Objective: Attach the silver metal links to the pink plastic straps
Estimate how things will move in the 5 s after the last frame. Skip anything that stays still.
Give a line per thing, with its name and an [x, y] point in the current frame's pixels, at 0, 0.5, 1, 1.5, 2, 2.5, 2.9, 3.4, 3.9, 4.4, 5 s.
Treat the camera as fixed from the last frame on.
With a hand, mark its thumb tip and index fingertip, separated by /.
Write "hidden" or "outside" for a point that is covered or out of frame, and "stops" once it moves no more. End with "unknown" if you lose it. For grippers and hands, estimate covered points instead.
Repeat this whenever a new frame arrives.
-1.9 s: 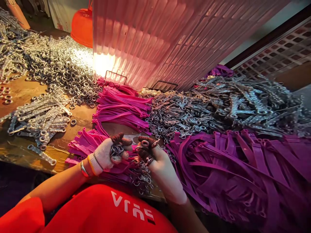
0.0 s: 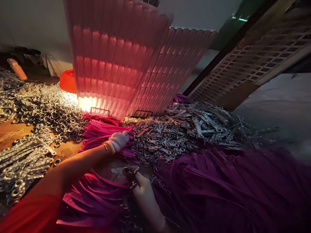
bunch of small metal rings: hidden hidden hidden hidden hidden [103, 187] [107, 188] [107, 192] [107, 198] [108, 204] hidden
pink plastic strap: [108, 142] [104, 150] [123, 166] [125, 174] [118, 179] [114, 185] [114, 185] hidden hidden hidden hidden
small silver metal link: [130, 176] [131, 173] [122, 180] [123, 189] [121, 192] [136, 184] hidden hidden hidden hidden hidden
small silver metal link: hidden hidden hidden hidden hidden hidden [154, 155] [121, 184] [120, 187] [123, 191] [121, 171]
left hand: [126, 137]/[126, 135] [122, 155]/[119, 163] [119, 189]/[115, 194] [118, 190]/[117, 197] [106, 190]/[108, 195] [114, 172]/[115, 171] [119, 176]/[120, 170] [118, 180]/[122, 170] [116, 180]/[120, 183] [122, 192]/[120, 198] [121, 164]/[120, 170]
right hand: [127, 173]/[122, 170] [134, 182]/[124, 171] [125, 184]/[123, 184] [134, 195]/[127, 186] [129, 198]/[126, 193] [147, 155]/[147, 153] [152, 160]/[150, 156] [118, 188]/[118, 176] [120, 191]/[118, 182] [133, 202]/[120, 183] [126, 171]/[122, 170]

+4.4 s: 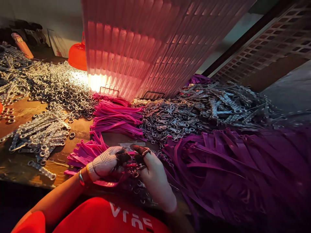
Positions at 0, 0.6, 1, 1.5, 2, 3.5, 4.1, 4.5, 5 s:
bunch of small metal rings: [120, 163] hidden hidden hidden hidden [111, 156] [118, 155] hidden hidden
pink plastic strap: hidden hidden [117, 123] [126, 127] [134, 138] [121, 150] hidden hidden hidden
small silver metal link: [132, 155] [130, 142] [136, 126] [138, 149] [132, 153] [145, 151] hidden hidden hidden
small silver metal link: hidden hidden hidden hidden hidden hidden [162, 124] [132, 150] [139, 148]
left hand: [133, 155]/[129, 161] [131, 134]/[129, 140] [126, 125]/[130, 133] [129, 149]/[137, 141] [131, 155]/[128, 161] [121, 151]/[123, 153] [124, 143]/[126, 146] [128, 145]/[127, 150] [137, 143]/[134, 146]
right hand: [141, 164]/[130, 150] [135, 143]/[131, 142] [136, 127]/[133, 126] [139, 146]/[130, 145] [140, 159]/[133, 158] [162, 131]/[161, 131] [164, 127]/[158, 124] [132, 154]/[126, 148] [139, 152]/[132, 151]

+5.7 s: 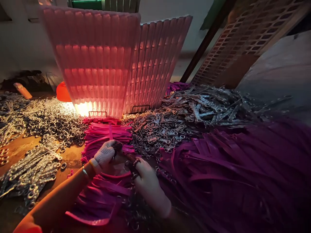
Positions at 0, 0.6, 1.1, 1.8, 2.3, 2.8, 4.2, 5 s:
bunch of small metal rings: hidden hidden hidden hidden hidden [100, 181] [105, 194] [95, 180]
pink plastic strap: [100, 140] [115, 165] [110, 168] [112, 164] [108, 164] [113, 178] hidden hidden
small silver metal link: [130, 163] [125, 181] [119, 187] [120, 182] [121, 187] [134, 175] hidden hidden
small silver metal link: hidden hidden hidden hidden hidden [151, 149] [118, 176] [120, 172]
left hand: [123, 143]/[122, 150] [124, 184]/[124, 188] [117, 188]/[118, 194] [120, 181]/[120, 190] [113, 188]/[114, 195] [106, 163]/[109, 171] [113, 175]/[119, 176] [114, 180]/[123, 168]
right hand: [135, 170]/[127, 167] [133, 184]/[130, 187] [129, 192]/[126, 187] [133, 187]/[123, 173] [130, 194]/[129, 192] [151, 153]/[151, 153] [118, 174]/[119, 167] [119, 175]/[116, 169]

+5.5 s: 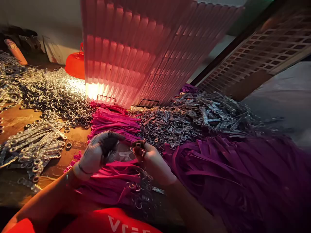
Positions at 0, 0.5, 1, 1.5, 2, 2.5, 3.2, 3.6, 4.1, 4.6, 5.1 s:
bunch of small metal rings: [109, 153] hidden hidden hidden hidden hidden hidden hidden hidden hidden [116, 158]
pink plastic strap: [119, 135] [108, 144] [119, 154] [119, 158] [119, 159] [117, 158] hidden hidden hidden hidden hidden
pink plastic strap: hidden hidden hidden hidden hidden [120, 118] [136, 133] [133, 136] [132, 139] [122, 160] [129, 161]
small silver metal link: [137, 149] [128, 151] [129, 158] [131, 156] [140, 147] [144, 147] [133, 149] [130, 152] [128, 159] [142, 164] hidden
left hand: [117, 143]/[122, 141] [125, 153]/[127, 151] [128, 157]/[124, 163] [130, 153]/[127, 154] [136, 141]/[137, 146] [137, 125]/[137, 125] [135, 144]/[131, 152] [128, 154]/[128, 160] [126, 158]/[125, 164] [108, 152]/[107, 151] [121, 146]/[128, 152]
right hand: [134, 148]/[134, 147] [127, 149]/[126, 150] [133, 163]/[129, 161] [136, 161]/[133, 160] [141, 150]/[137, 152] [145, 152]/[138, 151] [139, 154]/[136, 155] [141, 159]/[134, 155] [134, 165]/[131, 162] [144, 176]/[141, 175] [151, 126]/[147, 125]

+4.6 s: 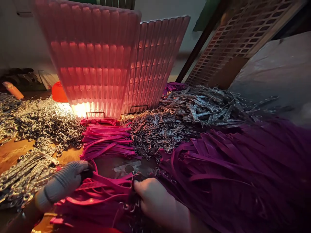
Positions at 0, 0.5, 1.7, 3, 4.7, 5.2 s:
bunch of small metal rings: hidden [105, 180] [96, 201] hidden hidden hidden
pink plastic strap: [111, 181] [118, 181] hidden hidden hidden hidden
pink plastic strap: hidden hidden hidden hidden outside [101, 207]
long silver chain-pattern link: hidden hidden [233, 139] [236, 176] stops
small silver metal link: hidden hidden hidden [121, 197] [105, 212] [114, 186]
left hand: [93, 174]/[93, 174] [109, 165]/[118, 169] [104, 182]/[106, 185] [119, 202]/[117, 210] [100, 180]/[103, 186] [101, 184]/[99, 195]
right hand: [139, 195]/[136, 194] [141, 135]/[139, 134] [217, 138]/[212, 138] [120, 204]/[113, 198] outside/[85, 220] [118, 194]/[109, 184]

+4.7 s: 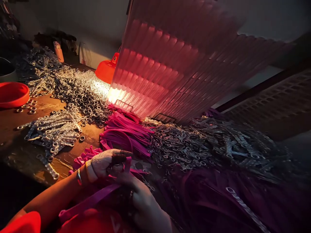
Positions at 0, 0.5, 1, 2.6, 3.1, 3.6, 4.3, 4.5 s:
bunch of small metal rings: hidden hidden hidden hidden [129, 163] [135, 170] [126, 182] hidden
pink plastic strap: [97, 197] [127, 177] [117, 157] [126, 179] [125, 179] hidden hidden hidden
small silver metal link: [129, 183] [136, 168] [134, 174] [152, 190] hidden hidden hidden hidden
small silver metal link: hidden hidden hidden hidden [155, 151] [144, 168] [146, 174] [133, 173]
left hand: [129, 157]/[127, 163] [127, 160]/[122, 168] [131, 180]/[131, 186] [105, 151]/[107, 151] [134, 153]/[140, 158] [146, 169]/[141, 170] [142, 172]/[135, 180] [139, 170]/[134, 178]
right hand: [120, 202]/[114, 180] [138, 175]/[131, 164] [143, 184]/[132, 171] [157, 199]/[156, 198] [156, 152]/[152, 150] [147, 170]/[142, 160] [144, 173]/[141, 160] [137, 175]/[132, 163]

